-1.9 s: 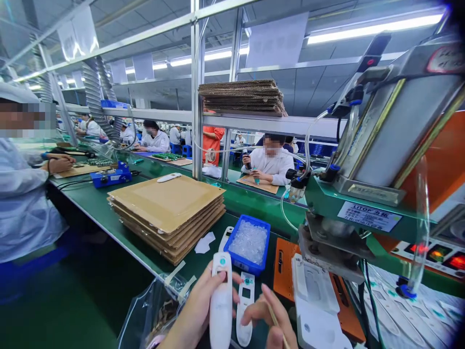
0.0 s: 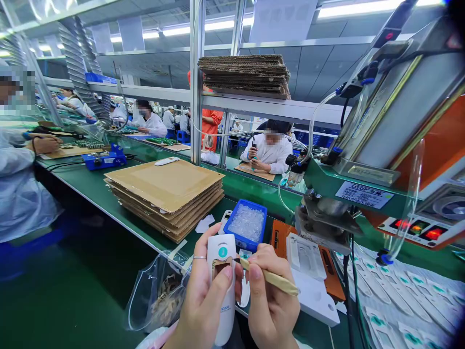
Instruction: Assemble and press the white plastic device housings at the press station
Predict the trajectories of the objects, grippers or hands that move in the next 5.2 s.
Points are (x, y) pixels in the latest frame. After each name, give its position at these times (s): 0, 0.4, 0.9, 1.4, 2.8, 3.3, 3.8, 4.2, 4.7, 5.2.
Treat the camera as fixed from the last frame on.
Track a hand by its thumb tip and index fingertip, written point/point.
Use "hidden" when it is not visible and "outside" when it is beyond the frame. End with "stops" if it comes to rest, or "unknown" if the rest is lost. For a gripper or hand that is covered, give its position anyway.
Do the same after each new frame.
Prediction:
white device housing with teal button: (222, 289) (221, 290) (213, 281) (172, 269) (171, 174) (173, 158) (175, 163) stops
white device housing with teal button: (245, 289) (245, 289) (245, 289) (245, 289) (245, 289) (245, 289) (245, 289) (246, 261) (232, 291) (229, 297)
small blade with tape-wrapped handle: (267, 276) (261, 258) (250, 299) (199, 290) hidden hidden (268, 291) (267, 305) (310, 320) (290, 296)
left hand: (231, 262)/(214, 227) (230, 259)/(212, 228) (198, 241)/(207, 225) (138, 245)/(167, 224) (166, 174)/(161, 169) (175, 156)/(169, 152) (239, 249)/(233, 241) (242, 271)/(241, 249) (248, 259)/(243, 241) (236, 260)/(227, 232)
right hand: (253, 269)/(246, 270) (255, 253)/(250, 261) (240, 302)/(227, 301) (179, 287)/(168, 294) unknown

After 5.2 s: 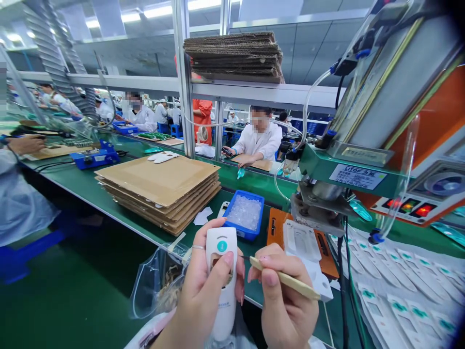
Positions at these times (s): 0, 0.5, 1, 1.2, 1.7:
white device housing with teal button: (222, 283) (223, 285) (222, 287) (222, 287) (199, 267)
small blade with tape-wrapped handle: (282, 277) (276, 290) (266, 262) (263, 260) (241, 253)
left hand: (230, 248)/(221, 222) (229, 251)/(215, 223) (226, 249)/(214, 223) (220, 245)/(216, 221) (185, 229)/(195, 216)
right hand: (268, 275)/(260, 268) (251, 282)/(247, 273) (258, 255)/(251, 265) (257, 258)/(249, 264) (229, 250)/(220, 239)

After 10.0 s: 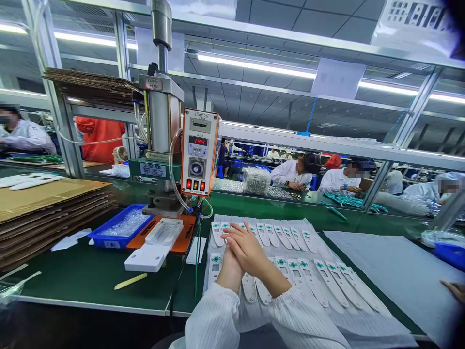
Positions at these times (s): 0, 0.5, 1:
right hand: (227, 238)/(217, 240) (221, 228)/(212, 230) (254, 279)/(252, 280)

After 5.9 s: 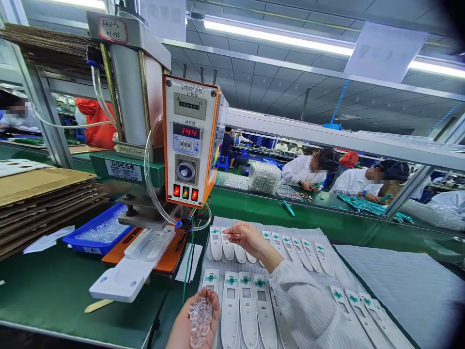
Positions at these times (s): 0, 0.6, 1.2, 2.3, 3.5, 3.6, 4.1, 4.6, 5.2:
handful of small clear plastic parts: (201, 321) (197, 327) (198, 327) (194, 325) (207, 315) (208, 315) (205, 315) (200, 320) (202, 321)
left hand: (204, 298)/(203, 290) (202, 300)/(200, 294) (203, 301)/(201, 296) (199, 301)/(197, 296) (209, 290)/(213, 274) (209, 291)/(214, 273) (207, 293)/(213, 276) (203, 299)/(208, 281) (203, 297)/(212, 279)
right hand: (231, 227)/(235, 231) (224, 223)/(224, 226) (222, 227)/(225, 227) (223, 228)/(227, 225) (222, 295)/(216, 293) (221, 295)/(215, 293) (237, 232)/(234, 233) (235, 231)/(237, 227) (236, 232)/(237, 229)

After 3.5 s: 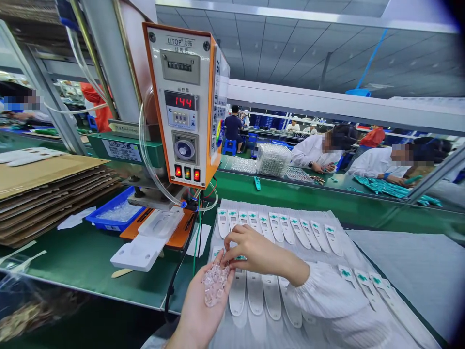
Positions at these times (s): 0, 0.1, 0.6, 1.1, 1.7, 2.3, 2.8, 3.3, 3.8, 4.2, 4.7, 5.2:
right hand: (227, 269)/(222, 267) (227, 269)/(221, 267) (243, 213)/(240, 213) (241, 212)/(243, 209) (242, 213)/(243, 210) (241, 213)/(244, 211) (240, 215)/(243, 212) (240, 215)/(243, 213) (239, 215)/(242, 211) (240, 214)/(243, 211) (239, 215)/(242, 212) (246, 214)/(244, 212)

